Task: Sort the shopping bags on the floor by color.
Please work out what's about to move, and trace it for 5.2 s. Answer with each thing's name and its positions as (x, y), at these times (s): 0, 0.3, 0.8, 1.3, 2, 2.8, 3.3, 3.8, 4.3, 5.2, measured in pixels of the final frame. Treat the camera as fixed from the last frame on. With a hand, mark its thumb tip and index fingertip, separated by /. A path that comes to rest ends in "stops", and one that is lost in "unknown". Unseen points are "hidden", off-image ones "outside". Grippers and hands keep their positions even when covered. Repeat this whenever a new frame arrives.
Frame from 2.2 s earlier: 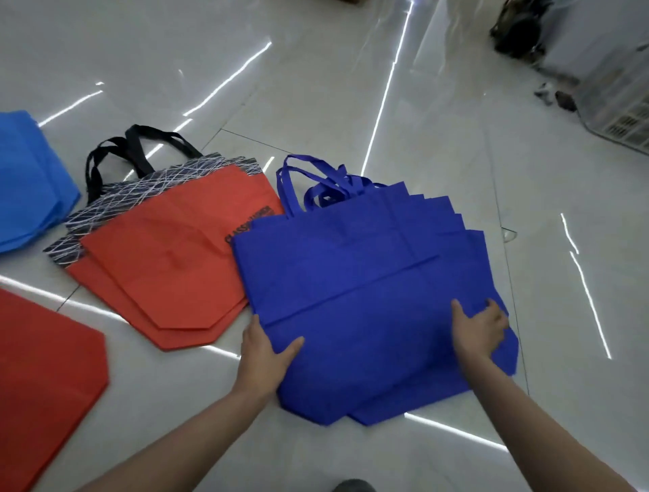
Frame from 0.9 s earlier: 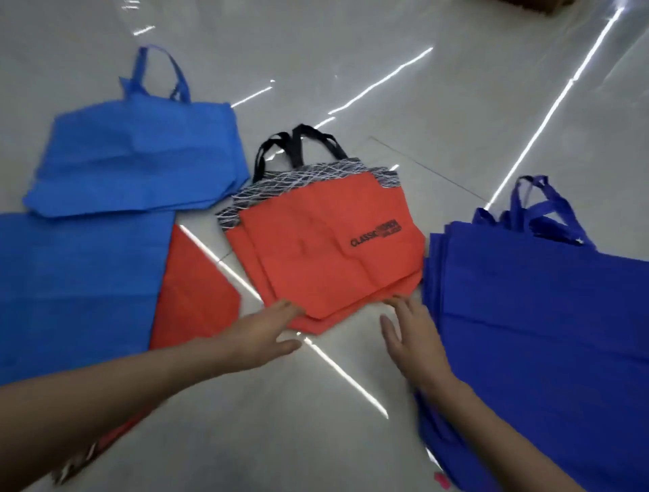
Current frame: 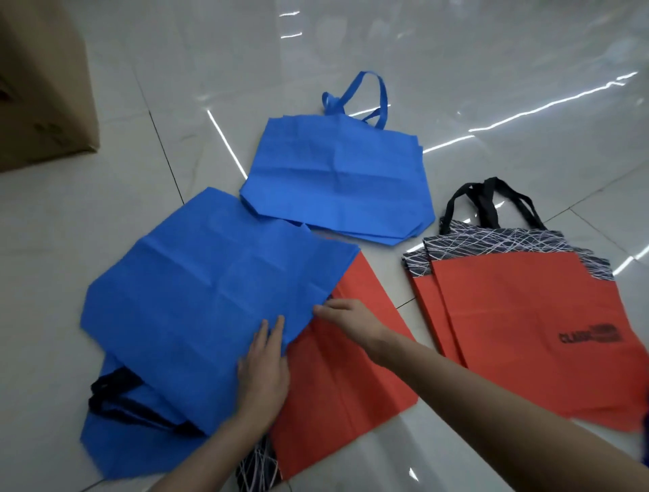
red shopping bag with black handles: (340, 380) (311, 364) (411, 310) (533, 332) (516, 311) stops
light blue shopping bag: (208, 299) (179, 298) (194, 294) (196, 316) (137, 351) (115, 362) (232, 310) (223, 336) (313, 182) (352, 155)
light blue shopping bag: (132, 436) (132, 436) (132, 436) (132, 436) (261, 363) (263, 348) (263, 348) (224, 445) (315, 272) (348, 201)
left hand: (285, 351)/(272, 310) (216, 344)/(224, 328) (253, 303)/(254, 287) (254, 319)/(254, 309) outside/(94, 449) (219, 338)/(217, 353) (162, 322)/(148, 318) (113, 372)/(108, 382) (196, 218)/(200, 197) (276, 176)/(246, 183)
right hand: (316, 309)/(312, 316) (367, 323)/(386, 319) (511, 308)/(507, 321) (551, 406)/(522, 415) (335, 351)/(340, 343) (283, 375)/(287, 347) (324, 253)/(340, 244) (330, 322)/(335, 319) (399, 190)/(404, 180) (394, 197)/(407, 185)

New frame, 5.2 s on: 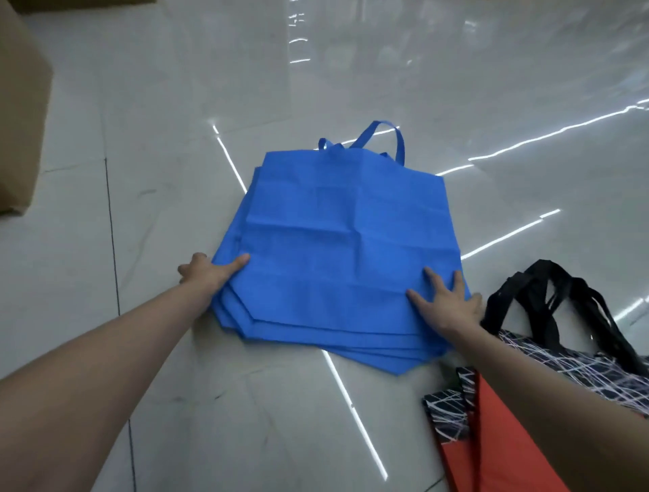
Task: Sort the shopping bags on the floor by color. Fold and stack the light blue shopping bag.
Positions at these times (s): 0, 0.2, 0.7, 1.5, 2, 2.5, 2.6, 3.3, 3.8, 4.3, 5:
light blue shopping bag: (350, 241) (338, 252) (273, 345) (282, 364) (290, 320) (270, 353) (261, 374) outside outside outside outside
light blue shopping bag: (340, 335) (328, 356) outside (273, 331) stops
stack of light blue shopping bags: (375, 357) (379, 368) outside outside hidden hidden hidden hidden hidden hidden hidden
left hand: (248, 255)/(210, 259) (248, 276)/(223, 276) (152, 393)/(146, 384) (147, 397)/(100, 365) (184, 407)/(158, 358) (183, 476)/(205, 441) outside/(183, 478) outside outside outside outside/(230, 478)
right hand: (409, 288)/(427, 266) (399, 296)/(414, 271) (351, 393)/(370, 349) outside/(260, 434) (292, 487)/(290, 436) (375, 474)/(343, 428) (398, 453)/(372, 433) outside/(462, 480) (423, 491)/outside (405, 491)/(433, 453) outside/(308, 473)

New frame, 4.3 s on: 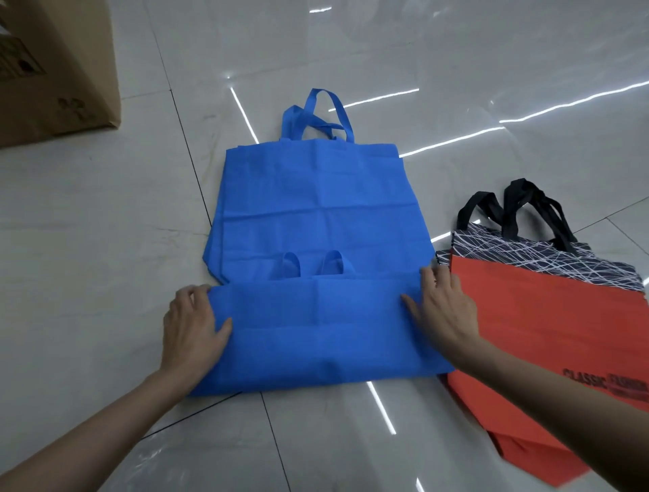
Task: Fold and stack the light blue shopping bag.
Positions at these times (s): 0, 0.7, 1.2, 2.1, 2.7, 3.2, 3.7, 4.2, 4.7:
light blue shopping bag: (319, 333) (329, 373) (330, 344) (311, 337) (308, 343) stops
left hand: (228, 322)/(203, 294) (296, 298)/(295, 280) (313, 295)/(290, 260) (316, 345)/(311, 318) (282, 367)/(276, 330) (263, 353)/(247, 321) (298, 337)/(288, 309) (296, 338)/(289, 310) (294, 334)/(272, 311)
right hand: (403, 294)/(422, 277) (340, 289)/(344, 274) (356, 267)/(360, 251) (322, 350)/(323, 317) (371, 355)/(368, 321) (380, 348)/(395, 317) (317, 338)/(318, 315) (323, 251)/(330, 238) (328, 294)/(321, 276)

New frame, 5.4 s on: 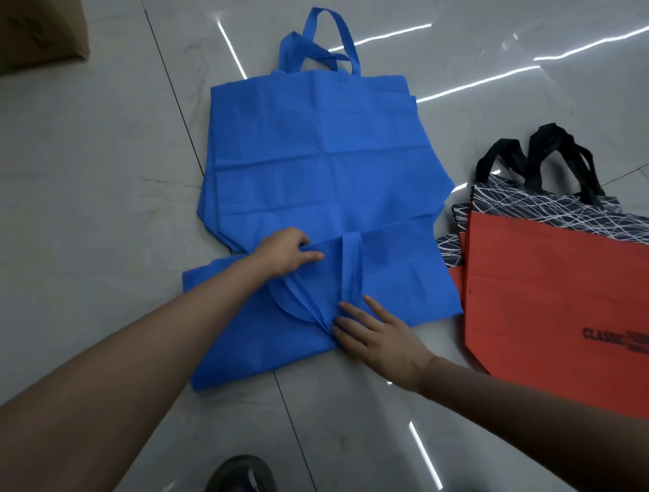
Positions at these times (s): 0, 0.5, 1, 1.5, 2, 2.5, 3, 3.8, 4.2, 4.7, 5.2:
light blue shopping bag: (322, 299) (333, 333) (376, 321) (358, 323) (425, 342) (392, 378) (408, 413) (410, 412) (418, 417) (434, 321) (393, 337)
left hand: (324, 253)/(302, 257) (323, 287)/(338, 277) (359, 272)/(372, 260) (344, 280)/(355, 269) (406, 289)/(410, 272) (364, 333)/(353, 328) (409, 401)/(389, 335) (385, 434)/(387, 353) (354, 430)/(371, 384) (381, 363)/(350, 378) (403, 336)/(382, 296)
right hand: (353, 328)/(342, 324) (399, 322)/(372, 306) (460, 305)/(426, 284) (425, 301)/(396, 273) (506, 327)/(483, 300) (449, 376)/(417, 340) (452, 393)/(434, 364) (450, 434)/(419, 392) (470, 470)/(446, 399) (470, 363)/(458, 374) (428, 371)/(432, 388)

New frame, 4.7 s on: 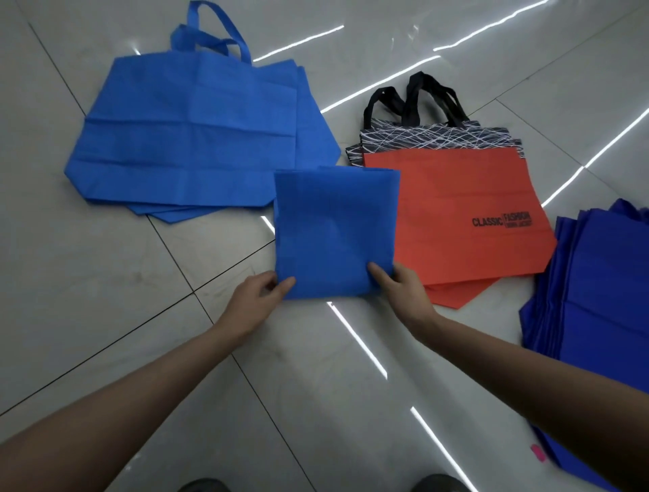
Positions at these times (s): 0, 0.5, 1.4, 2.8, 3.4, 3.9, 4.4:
light blue shopping bag: (335, 233) (310, 261) (280, 299) (276, 317) (183, 319) (24, 355) outside
left hand: (297, 278)/(273, 297) (315, 255)/(294, 228) (304, 301)/(273, 280) (270, 329)/(250, 294) (148, 321)/(100, 304) (60, 347)/outside (68, 269)/(26, 253)
right hand: (371, 261)/(366, 275) (344, 282)/(351, 296) (338, 280)/(353, 295) (281, 335)/(282, 300) (208, 302)/(222, 266) (108, 302)/(98, 266) (203, 208)/(213, 191)

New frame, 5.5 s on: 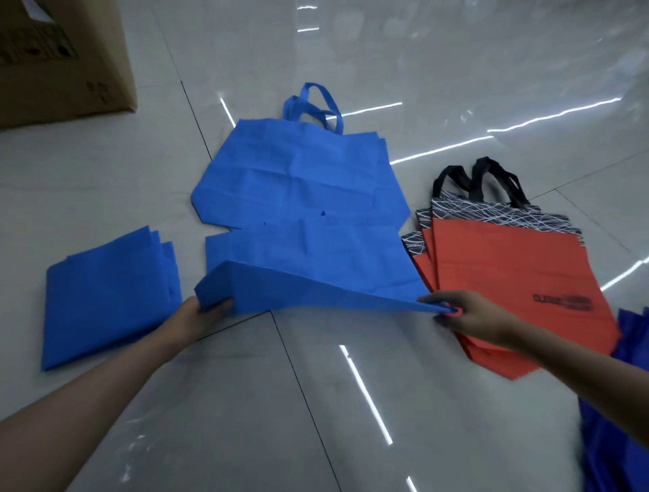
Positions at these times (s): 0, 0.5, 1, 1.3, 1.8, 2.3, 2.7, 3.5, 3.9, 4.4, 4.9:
light blue shopping bag: (316, 269) (312, 276) (312, 277) (305, 283) (307, 279) (302, 281) (303, 289) (312, 338) (315, 326) stops
left hand: (235, 298)/(233, 300) (224, 294)/(213, 298) (294, 291)/(281, 271) (289, 297)/(263, 272) (289, 288)/(284, 271) (271, 289)/(252, 262) (274, 287)/(261, 264) (300, 343)/(281, 295) (298, 348)/(282, 296) (300, 333)/(286, 300) (300, 329)/(294, 303)
right hand: (436, 321)/(419, 305) (405, 264)/(419, 279) (341, 281)/(344, 264) (318, 294)/(315, 269) (309, 283)/(307, 265) (373, 269)/(374, 247) (372, 269)/(389, 265) (341, 301)/(335, 289) (386, 251)/(390, 241) (350, 283)/(349, 263) (361, 260)/(379, 234)

